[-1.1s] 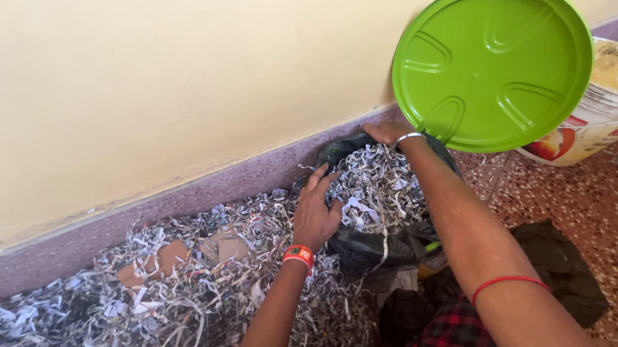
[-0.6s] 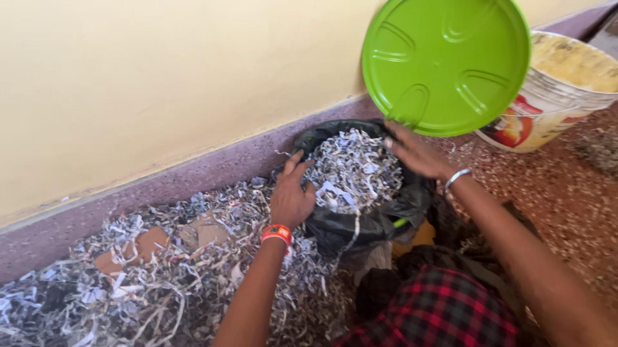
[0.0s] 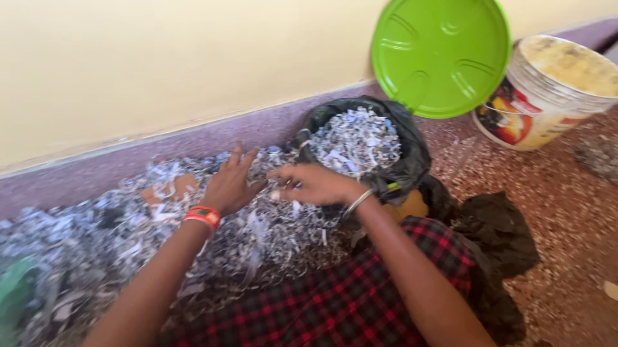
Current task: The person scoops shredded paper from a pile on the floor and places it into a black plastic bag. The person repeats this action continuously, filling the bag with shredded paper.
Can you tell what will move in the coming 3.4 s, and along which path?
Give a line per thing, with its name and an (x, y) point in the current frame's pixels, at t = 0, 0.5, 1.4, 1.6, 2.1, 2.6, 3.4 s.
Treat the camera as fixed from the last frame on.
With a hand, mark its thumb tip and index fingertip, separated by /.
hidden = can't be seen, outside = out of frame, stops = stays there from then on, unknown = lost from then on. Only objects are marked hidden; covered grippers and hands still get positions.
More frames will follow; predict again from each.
bunch of shredded paper: (208, 241) (208, 241) (208, 241) (208, 241) (214, 255) (210, 252) (179, 207)
left hand: (265, 181)/(253, 147) (208, 335)/(210, 329) (217, 290)/(218, 285) (223, 308)/(224, 304) (245, 308)/(241, 306) (237, 321)/(230, 318) (183, 241)/(164, 198)
right hand: (277, 199)/(271, 179) (266, 247)/(260, 225) (272, 245)/(263, 226) (270, 246)/(260, 226) (273, 316)/(257, 310) (262, 312)/(260, 306) (227, 230)/(208, 203)

